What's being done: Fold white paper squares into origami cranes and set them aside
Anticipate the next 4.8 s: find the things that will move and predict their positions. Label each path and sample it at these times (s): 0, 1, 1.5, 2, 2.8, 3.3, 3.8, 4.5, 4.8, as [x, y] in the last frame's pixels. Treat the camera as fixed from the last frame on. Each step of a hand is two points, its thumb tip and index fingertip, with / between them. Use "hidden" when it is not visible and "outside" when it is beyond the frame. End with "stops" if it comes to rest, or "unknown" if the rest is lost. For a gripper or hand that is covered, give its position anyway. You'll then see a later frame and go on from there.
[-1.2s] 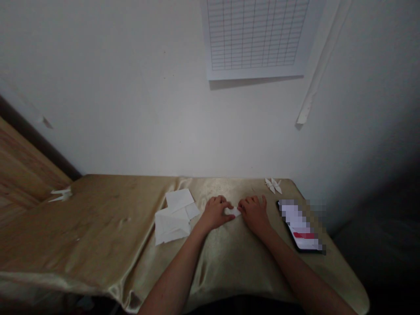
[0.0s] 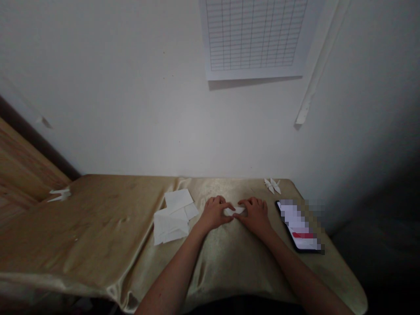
right hand: [236, 213]/[240, 205] [248, 206]/[243, 205] [243, 213]/[240, 207] [239, 216]/[239, 207] [249, 206]/[244, 204] [243, 213]/[240, 206] [238, 220]/[238, 206] [251, 207]/[243, 203] [248, 204]/[240, 204]

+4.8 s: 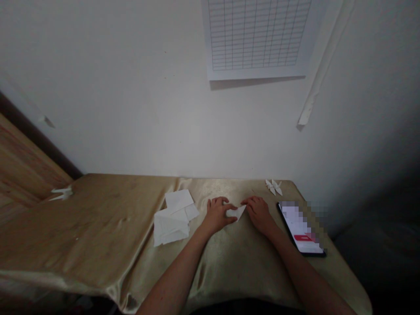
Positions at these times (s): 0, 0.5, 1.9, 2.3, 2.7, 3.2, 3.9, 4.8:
small folded white paper: [237, 214] [237, 212] [237, 213] [236, 213] [237, 200] [238, 206] stops
left hand: [236, 221]/[237, 209] [235, 219]/[232, 206] [232, 217]/[232, 208] [231, 212]/[233, 209] [230, 205]/[230, 203] [236, 209]/[236, 205] [238, 212]/[237, 211] [239, 214]/[237, 210]
right hand: [248, 205]/[241, 204] [241, 215]/[239, 207] [246, 215]/[240, 208] [244, 214]/[241, 211] [245, 207]/[242, 203] [241, 208]/[238, 207] stops

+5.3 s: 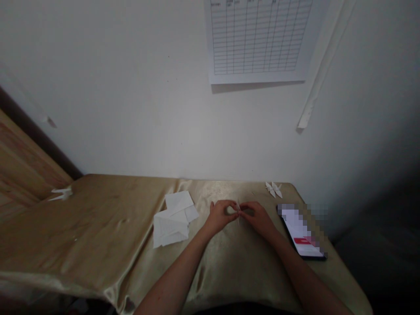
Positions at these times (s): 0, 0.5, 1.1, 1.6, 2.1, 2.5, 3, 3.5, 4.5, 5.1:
left hand: [238, 215]/[237, 212] [231, 217]/[237, 208] [229, 218]/[234, 214] [237, 221]/[234, 214] [236, 222]/[237, 211] [235, 221]/[236, 213] [231, 219]/[235, 213] [228, 215]/[234, 210] [231, 217]/[236, 210] [226, 216]/[230, 212]
right hand: [240, 212]/[238, 209] [246, 214]/[239, 205] [245, 221]/[235, 217] [242, 219]/[237, 211] [244, 218]/[237, 210] [243, 218]/[236, 209] [239, 220]/[236, 209] [239, 224]/[236, 209] [236, 220]/[238, 210] [235, 221]/[237, 211]

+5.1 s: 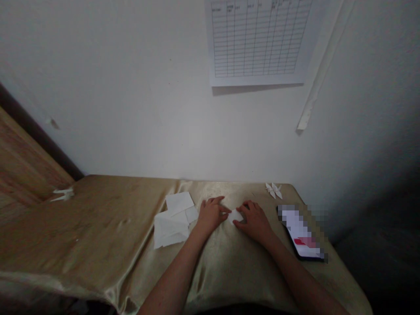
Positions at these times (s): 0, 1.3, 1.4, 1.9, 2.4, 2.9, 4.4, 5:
right hand: [235, 221]/[237, 212] [241, 217]/[238, 213] [242, 217]/[240, 215] [240, 218]/[240, 216] [239, 218]/[236, 210] [240, 218]/[243, 220] [243, 215]/[241, 214] [242, 215]/[238, 215]

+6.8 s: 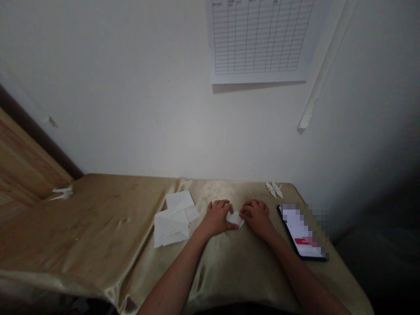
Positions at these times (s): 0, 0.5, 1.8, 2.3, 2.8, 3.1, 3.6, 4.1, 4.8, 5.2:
right hand: [241, 214]/[241, 215] [241, 213]/[241, 214] [240, 213]/[240, 212] [240, 213]/[241, 212] [242, 213]/[242, 212] [242, 214]/[242, 214] [239, 223]/[240, 214] [241, 213]/[241, 214] [242, 220]/[239, 214] [239, 227]/[239, 213]

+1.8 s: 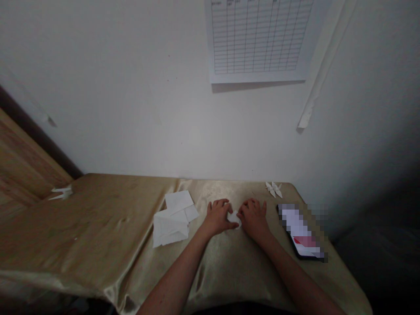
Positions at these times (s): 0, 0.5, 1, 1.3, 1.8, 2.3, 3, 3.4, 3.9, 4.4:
right hand: [240, 213]/[240, 212] [240, 213]/[240, 212] [241, 212]/[241, 212] [242, 213]/[241, 214] [238, 223]/[240, 214] [241, 213]/[241, 214] [241, 219]/[239, 213] [239, 226]/[239, 213] [241, 222]/[239, 213] [243, 214]/[239, 213]

